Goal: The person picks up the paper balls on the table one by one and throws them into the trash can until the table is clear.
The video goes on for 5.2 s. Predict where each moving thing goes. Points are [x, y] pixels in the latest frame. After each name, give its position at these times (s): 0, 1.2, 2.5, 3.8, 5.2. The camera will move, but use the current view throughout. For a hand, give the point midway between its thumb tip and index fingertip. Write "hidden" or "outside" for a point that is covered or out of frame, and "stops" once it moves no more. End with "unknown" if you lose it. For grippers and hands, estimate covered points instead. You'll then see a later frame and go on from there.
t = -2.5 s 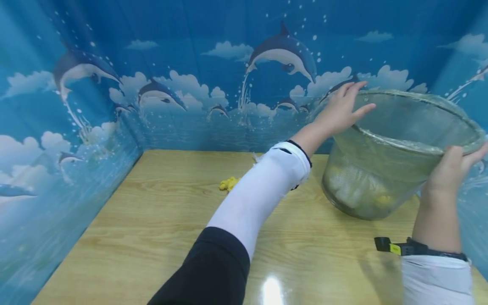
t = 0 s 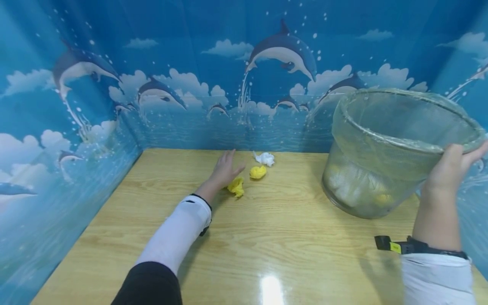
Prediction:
yellow crumpled paper ball: [236, 187] [239, 183] [236, 183] [240, 161] [297, 108]
left hand: [238, 158] [244, 184] [240, 186] [245, 161] [306, 105]

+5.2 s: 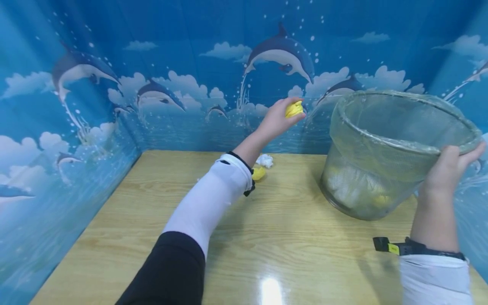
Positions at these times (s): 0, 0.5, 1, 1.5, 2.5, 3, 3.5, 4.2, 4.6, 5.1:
yellow crumpled paper ball: [294, 109] [332, 100] [367, 102] [390, 107] [346, 170] stops
left hand: [304, 107] [344, 96] [379, 99] [402, 105] [391, 99] [351, 94] [304, 104] [272, 136] [264, 151] [262, 165]

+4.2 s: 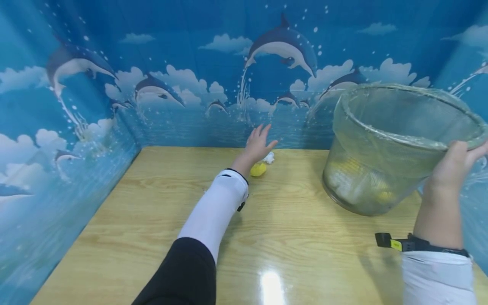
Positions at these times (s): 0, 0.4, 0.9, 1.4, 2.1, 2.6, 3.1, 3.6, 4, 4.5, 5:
yellow crumpled paper ball: [258, 169] [258, 169] [260, 168] [263, 170] [262, 172] [262, 171] [265, 158] [270, 140] [279, 125] [305, 105] [337, 89]
left hand: [273, 132] [265, 147] [263, 161] [266, 170] [264, 174] [264, 172] [266, 160] [272, 140] [281, 124] [309, 103] [345, 87]

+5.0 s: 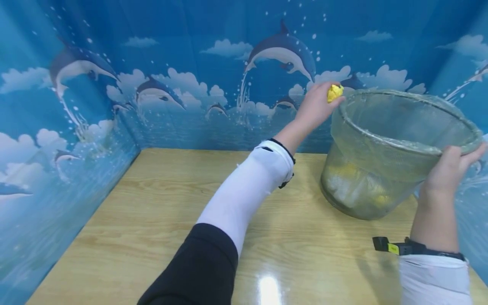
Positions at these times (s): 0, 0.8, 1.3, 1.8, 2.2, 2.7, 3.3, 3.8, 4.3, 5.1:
yellow crumpled paper ball: [335, 93] [376, 104] [379, 108] [357, 152] [342, 183] stops
left hand: [343, 92] [385, 105] [386, 106] [389, 101] [371, 98] [332, 97] [293, 118] [276, 132] [269, 144] [268, 154]

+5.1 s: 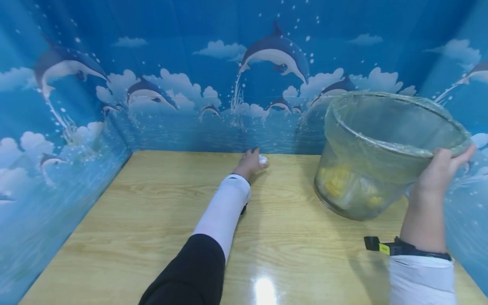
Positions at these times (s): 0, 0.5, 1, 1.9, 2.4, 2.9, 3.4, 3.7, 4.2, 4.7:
white crumpled paper ball: [262, 159] [266, 163] [268, 166] [267, 168] [269, 169] [270, 161] [275, 150] [281, 139] [286, 124] [298, 116]
left hand: [263, 156] [268, 164] [269, 167] [265, 168] [267, 169] [271, 162] [278, 149] [285, 137] [290, 120] [304, 112]

